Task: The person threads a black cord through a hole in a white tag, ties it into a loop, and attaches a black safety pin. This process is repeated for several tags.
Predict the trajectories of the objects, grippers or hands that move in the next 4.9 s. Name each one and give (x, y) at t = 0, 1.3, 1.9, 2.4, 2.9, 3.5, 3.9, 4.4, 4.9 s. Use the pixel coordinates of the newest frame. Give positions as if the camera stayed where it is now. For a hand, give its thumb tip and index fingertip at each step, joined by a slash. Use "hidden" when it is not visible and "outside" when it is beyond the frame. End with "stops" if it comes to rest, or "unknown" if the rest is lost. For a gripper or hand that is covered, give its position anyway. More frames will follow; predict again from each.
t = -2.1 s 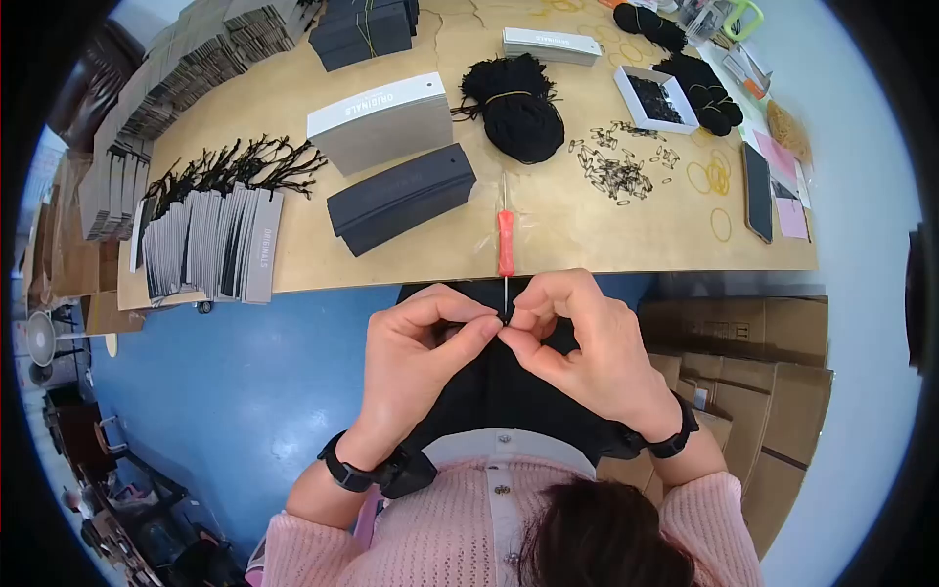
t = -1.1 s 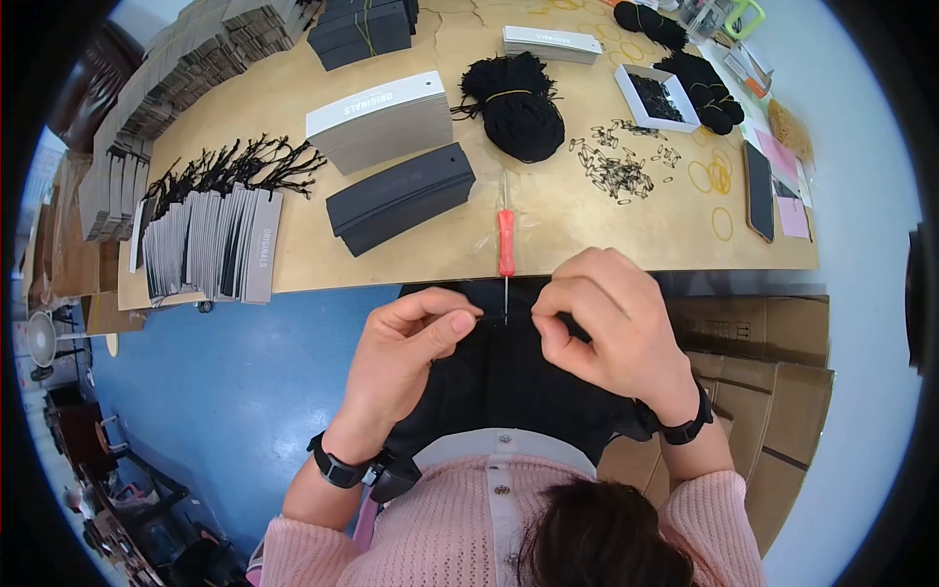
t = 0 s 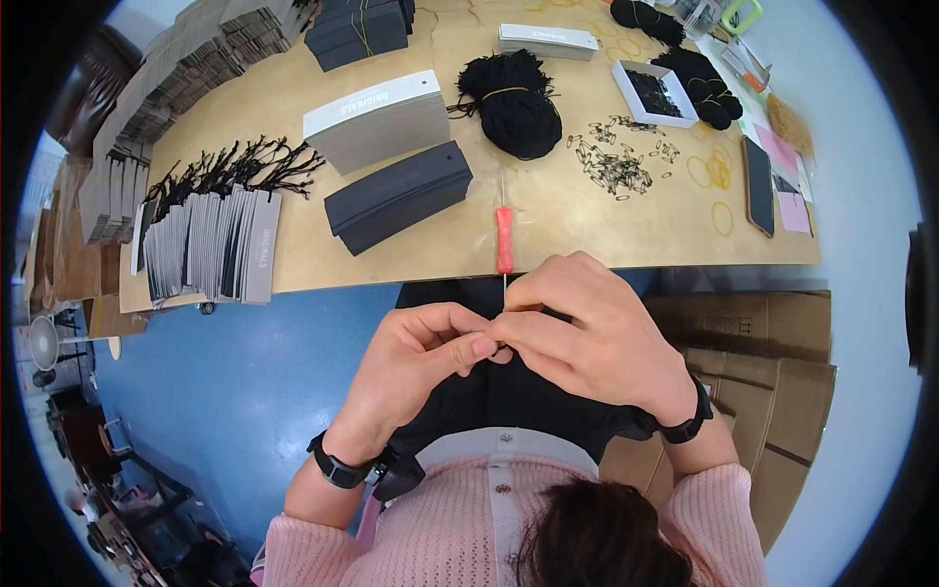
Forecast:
black cord: (496, 338) (493, 318) (500, 320) (495, 319) (492, 317) (496, 321) (495, 319) (514, 326) (509, 340)
left hand: (489, 340)/(501, 335) (483, 327)/(489, 314) (490, 329)/(492, 321) (477, 316)/(482, 313) (483, 319)/(488, 317) (481, 324)/(486, 321) (481, 325)/(489, 318) (465, 343)/(468, 331) (481, 346)/(489, 325)
right hand: (516, 346)/(506, 328) (510, 331)/(517, 316) (511, 331)/(524, 319) (514, 336)/(525, 322) (507, 330)/(517, 319) (509, 337)/(520, 320) (508, 333)/(519, 320) (558, 321)/(568, 314) (517, 347)/(522, 344)

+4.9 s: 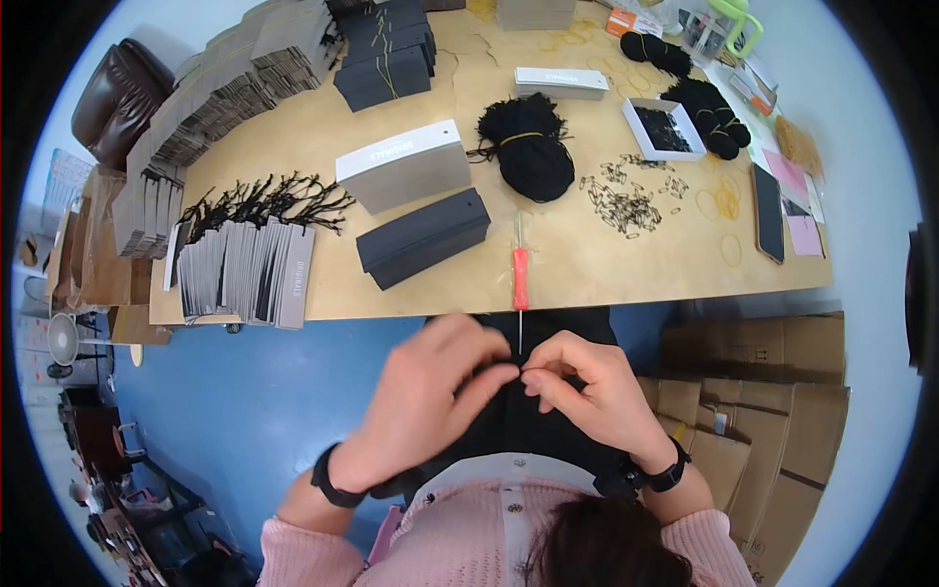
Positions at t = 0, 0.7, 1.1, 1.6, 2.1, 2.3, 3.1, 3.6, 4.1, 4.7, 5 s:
white paper tag: (398, 148) (443, 200) (446, 205) (493, 322) (507, 354) (505, 348) (482, 381) (483, 394) (466, 380) (462, 397) (475, 395)
black cord: (521, 370) (550, 390) (546, 400) (550, 401) (534, 386) (524, 354) (512, 377) (514, 389) (504, 379) (494, 396) (495, 406)
left hand: (495, 375)/(502, 357) (445, 222)/(434, 186) (445, 219)/(438, 192) (486, 338)/(493, 292) (504, 371)/(503, 338) (505, 360)/(504, 333) (489, 387)/(504, 369) (488, 401)/(505, 386) (467, 390)/(475, 378) (463, 403)/(478, 392) (475, 406)/(489, 392)
right hand: (528, 376)/(533, 374) (556, 390)/(564, 385) (554, 403)/(560, 395) (557, 403)/(563, 397) (540, 387)/(547, 382) (532, 362)/(543, 359) (532, 376)/(540, 353) (522, 370)/(525, 388) (537, 376)/(534, 373) (537, 367)/(524, 401) (513, 413)/(518, 406)

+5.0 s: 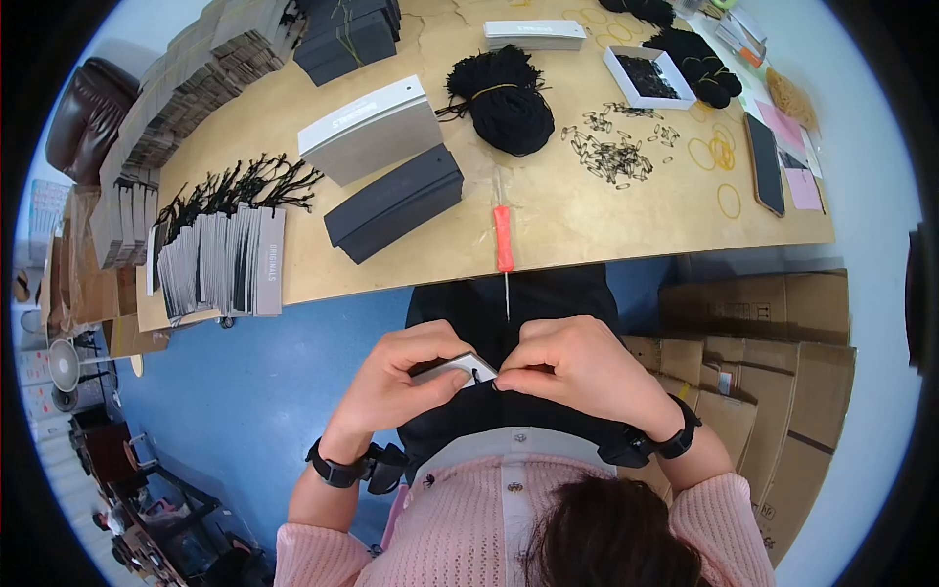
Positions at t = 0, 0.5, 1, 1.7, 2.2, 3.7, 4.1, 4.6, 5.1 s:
white paper tag: (461, 368) (457, 363) (454, 368) (461, 376) (459, 374) (273, 254) stops
black cord: (484, 379) (484, 366) (494, 374) (486, 368) (494, 351) hidden hidden hidden hidden
black cord: hidden hidden hidden hidden hidden hidden (527, 167) (512, 300) (486, 305)
left hand: (462, 380)/(476, 364) (461, 375)/(474, 349) (454, 379)/(466, 341) (456, 384)/(471, 343) (453, 382)/(466, 339) (406, 320)/(422, 293) (500, 284)/(517, 259) (514, 232)/(537, 231) (461, 292)/(477, 312)
right hand: (504, 386)/(510, 378) (486, 379)/(481, 380) (512, 392)/(510, 391) (500, 363)/(501, 351) (529, 338)/(529, 322) (535, 147)/(538, 142) (539, 168)/(545, 162) (526, 389)/(528, 386) (535, 309)/(517, 283)

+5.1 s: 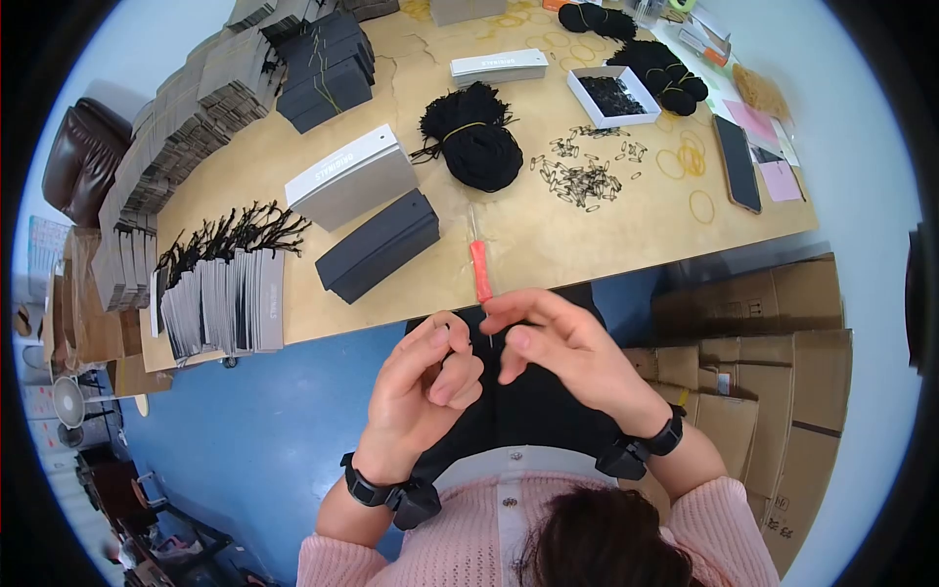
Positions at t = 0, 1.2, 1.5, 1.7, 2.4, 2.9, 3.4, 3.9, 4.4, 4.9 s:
black cord: (462, 336) (499, 332) (497, 317) (494, 313) (496, 315) (497, 316) (494, 317) (495, 315) (491, 318) (480, 334)
black safety pin: hidden hidden (590, 208) (586, 208) (500, 312) (501, 313) (501, 316) (499, 315) (494, 317) hidden
left hand: (439, 325)/(454, 343) (494, 338)/(497, 329) (487, 319)/(494, 316) (483, 312)/(493, 311) (485, 321)/(494, 313) (486, 323)/(496, 313) (482, 323)/(492, 313) (483, 322)/(493, 312) (483, 326)/(494, 318) (469, 340)/(474, 319)
right hand: (509, 335)/(492, 312) (568, 276)/(569, 266) (602, 207)/(603, 205) (593, 214)/(596, 210) (508, 305)/(515, 303) (510, 311)/(519, 306) (511, 308)/(520, 303) (507, 312)/(516, 307) (510, 325)/(512, 313) (495, 347)/(501, 340)

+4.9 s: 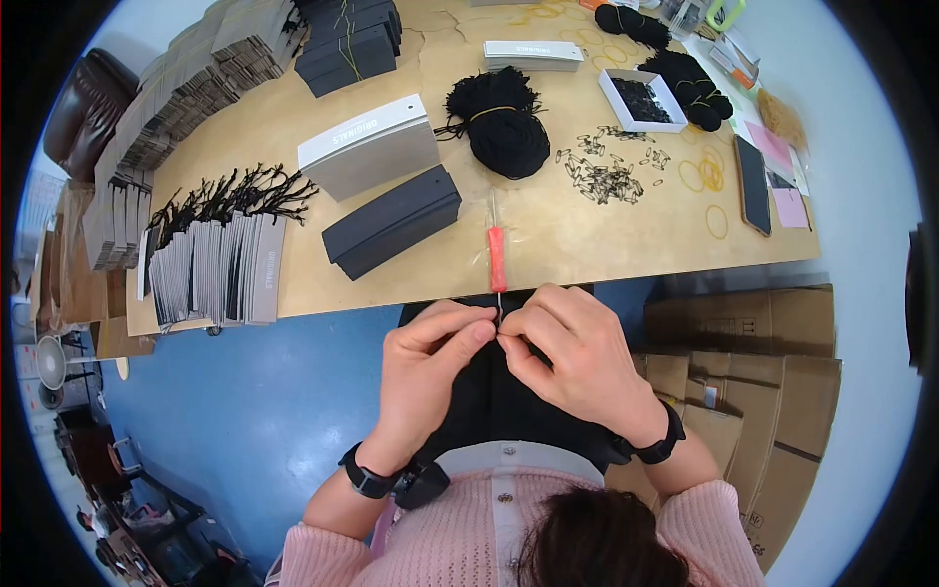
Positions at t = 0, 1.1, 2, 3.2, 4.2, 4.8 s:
white paper tag: (361, 128) (361, 128) (361, 128) (399, 113) (414, 189) (485, 340)
black cord: (497, 326) (500, 349) (504, 332) (524, 337) (528, 374) (547, 364)
left hand: (485, 330)/(492, 309) (490, 345)/(502, 341) (494, 337)/(501, 324) (400, 134)/(395, 91) (420, 203)/(408, 171) (490, 359)/(494, 325)
right hand: (512, 340)/(521, 333) (523, 360)/(518, 341) (518, 338)/(527, 327) (531, 337)/(535, 334) (535, 381)/(538, 374) (552, 372)/(558, 366)

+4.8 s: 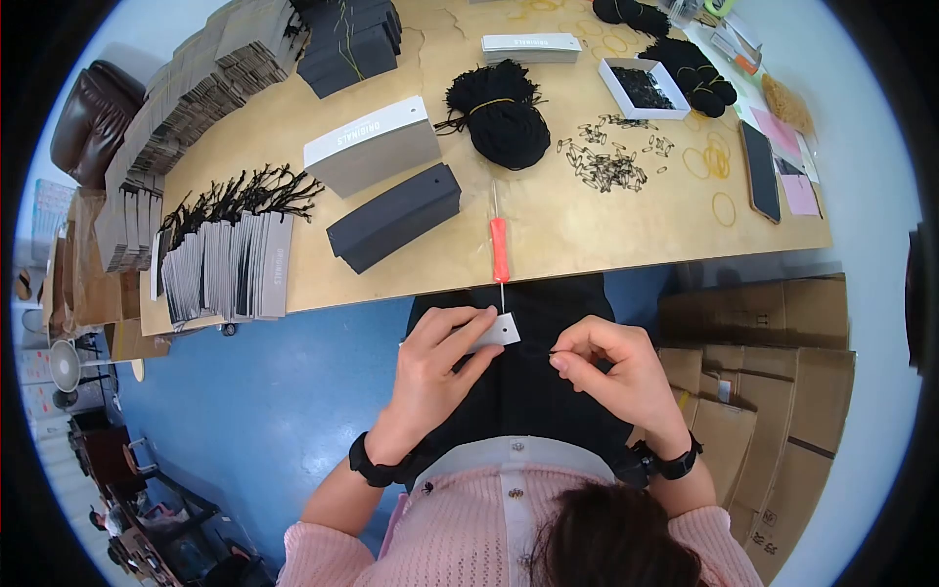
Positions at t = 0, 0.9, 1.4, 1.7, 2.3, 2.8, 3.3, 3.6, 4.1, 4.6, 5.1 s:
white paper tag: (490, 332) (479, 365) (463, 371) (453, 377) (459, 359) (471, 376) (454, 367) (457, 377) (424, 381) (251, 217) (272, 238)
black cord: (550, 354) (502, 373) (493, 361) (494, 389) (477, 362) (506, 377) (505, 360) (499, 353) (481, 370) (241, 169) hidden
left hand: (494, 349)/(496, 315) (491, 374)/(498, 354) (473, 379)/(485, 359) (462, 391)/(471, 372) (466, 373)/(477, 348) (456, 390)/(475, 361) (451, 382)/(465, 346) (456, 388)/(468, 355) (426, 398)/(439, 358) (248, 237)/(236, 189) (297, 287)/(291, 246)
right hand: (554, 362)/(561, 355) (499, 391)/(514, 382) (498, 349)/(506, 341) (528, 382)/(532, 410) (486, 381)/(486, 369) (531, 390)/(532, 377) (542, 347)/(548, 336) (518, 354)/(510, 337) (592, 327)/(590, 321) (546, 308)/(541, 286) (534, 147)/(534, 140)

